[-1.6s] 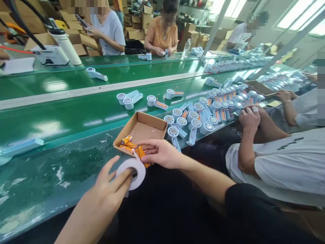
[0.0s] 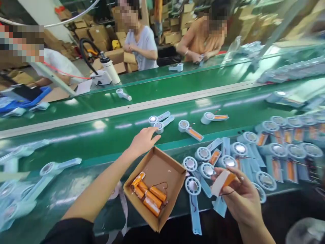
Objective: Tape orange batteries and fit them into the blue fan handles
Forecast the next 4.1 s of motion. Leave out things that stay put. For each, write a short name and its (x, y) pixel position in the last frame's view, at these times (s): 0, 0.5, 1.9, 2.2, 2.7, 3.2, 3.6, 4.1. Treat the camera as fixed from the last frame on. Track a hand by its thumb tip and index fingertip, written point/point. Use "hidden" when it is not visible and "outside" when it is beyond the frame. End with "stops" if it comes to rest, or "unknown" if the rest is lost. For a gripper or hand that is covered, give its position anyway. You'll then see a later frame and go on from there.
white tape roll: (115, 190) (115, 190) (115, 190) (115, 190) (115, 190) (41, 210) outside outside
orange battery: (224, 182) hidden hidden (144, 142) (144, 155) stops
orange battery: hidden hidden hidden hidden (142, 178) (140, 170) (129, 227) (158, 240)
blue handheld fan: (162, 125) (154, 137) (149, 137) (144, 138) (137, 157) stops
left hand: (157, 133)/(156, 133) (153, 141)/(152, 139) (155, 129)/(154, 128) (148, 133)/(147, 131) (115, 183)/(115, 173) (42, 205)/(58, 196) outside outside

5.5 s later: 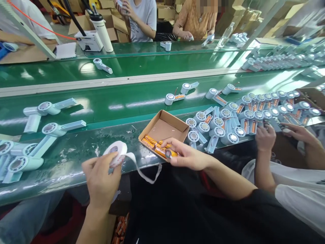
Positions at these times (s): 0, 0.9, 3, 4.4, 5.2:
white tape roll: (116, 154) (156, 161) (104, 159) (104, 159) (128, 153)
orange battery: (171, 155) hidden hidden (161, 106) (161, 106)
blue handheld fan: (188, 87) (188, 87) (153, 94) (165, 100) (165, 100)
left hand: (117, 158)/(117, 153) (148, 164)/(157, 165) (150, 103)/(150, 100) (114, 142)/(113, 144) (127, 160)/(132, 156)

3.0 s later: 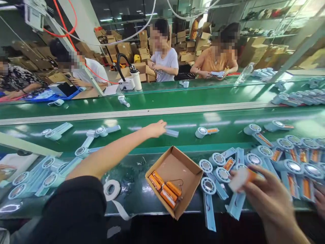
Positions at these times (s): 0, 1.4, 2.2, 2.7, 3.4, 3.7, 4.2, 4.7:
white tape roll: (112, 190) (112, 190) (133, 191) (147, 197) (156, 200) (157, 189) (119, 184) (115, 189)
orange battery: hidden hidden hidden (161, 187) (145, 234) (150, 220) (217, 174) (221, 176)
blue handheld fan: (167, 131) (175, 142) stops
blue handheld fan: (106, 131) (106, 131) (106, 131) (106, 131) (106, 131) (106, 131) (106, 131) (136, 130)
left hand: (164, 136)/(164, 133) (124, 175)/(123, 174) (130, 200)/(135, 196) (137, 205)/(149, 205) (141, 209)/(157, 213) (147, 200)/(159, 199) (117, 195)/(123, 189) (144, 134)/(143, 129)

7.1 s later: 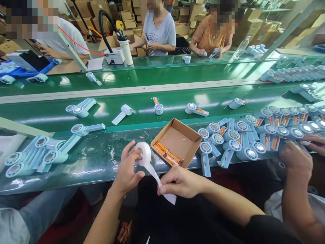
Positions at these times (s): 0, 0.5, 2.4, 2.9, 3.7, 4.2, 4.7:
white tape roll: (143, 154) (147, 152) (121, 149) (121, 150) (120, 150) hidden hidden
orange battery: hidden (162, 143) (222, 145) (245, 153) (196, 126) (165, 114) (169, 109)
blue handheld fan: (124, 113) (124, 113) (124, 113) (154, 99) (157, 114) (160, 111) (156, 109)
left hand: (146, 174)/(146, 156) (143, 161)/(149, 154) (124, 136)/(122, 137) (151, 110)/(149, 106) (159, 118)/(159, 115) (161, 112)/(160, 109) (162, 107)/(160, 104)
right hand: (157, 193)/(157, 199) (162, 147)/(163, 145) (217, 146)/(217, 140) (247, 154)/(241, 147) (193, 128)/(193, 116) (157, 111)/(160, 111) (157, 106)/(161, 110)

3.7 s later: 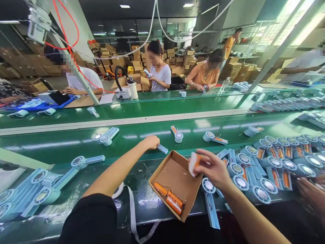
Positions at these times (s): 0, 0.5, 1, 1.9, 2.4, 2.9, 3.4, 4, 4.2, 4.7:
white tape roll: (118, 190) hidden hidden (128, 196) (155, 207) (173, 191) (164, 203) (167, 203) (136, 193) (121, 196)
orange battery: (194, 164) (166, 146) (169, 142) (175, 132) stops
orange battery: hidden hidden hidden hidden (174, 194) (178, 195) (184, 196) (179, 188) (203, 160) (206, 183)
blue handheld fan: (158, 146) (161, 145) (157, 143) (175, 139) stops
blue handheld fan: (108, 138) (108, 138) (108, 138) (108, 138) (108, 138) (108, 138) (108, 138) (108, 138) (108, 138) (135, 136)
left hand: (161, 148)/(160, 145) (163, 142)/(161, 139) (163, 137)/(161, 134) (125, 212)/(132, 205) (149, 216)/(156, 213) (168, 204)/(174, 199) (154, 210)/(169, 210) (164, 215)/(172, 211) (136, 208)/(144, 201) (136, 144)/(134, 141)
right hand: (192, 166)/(192, 151) (158, 143)/(161, 142) (158, 140)/(162, 143) unknown

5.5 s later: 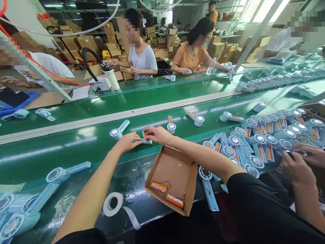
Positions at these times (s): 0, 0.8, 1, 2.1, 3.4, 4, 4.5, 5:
white tape roll: (113, 204) (113, 204) (113, 204) hidden (149, 204) (155, 204) (158, 187) (114, 187)
orange battery: hidden hidden hidden (158, 125) (171, 123) stops
orange battery: (159, 186) (159, 186) (159, 186) (159, 186) (160, 179) (170, 196) (174, 170) (232, 141)
blue handheld fan: (140, 141) (144, 137) (145, 137) (154, 125) (164, 125) stops
left hand: (142, 140)/(139, 143) (141, 131)/(143, 133) (142, 131)/(144, 132) (156, 122)/(155, 120) (143, 215)/(154, 209) (148, 214)/(161, 207) (167, 195)/(167, 188) (118, 195)/(118, 183)

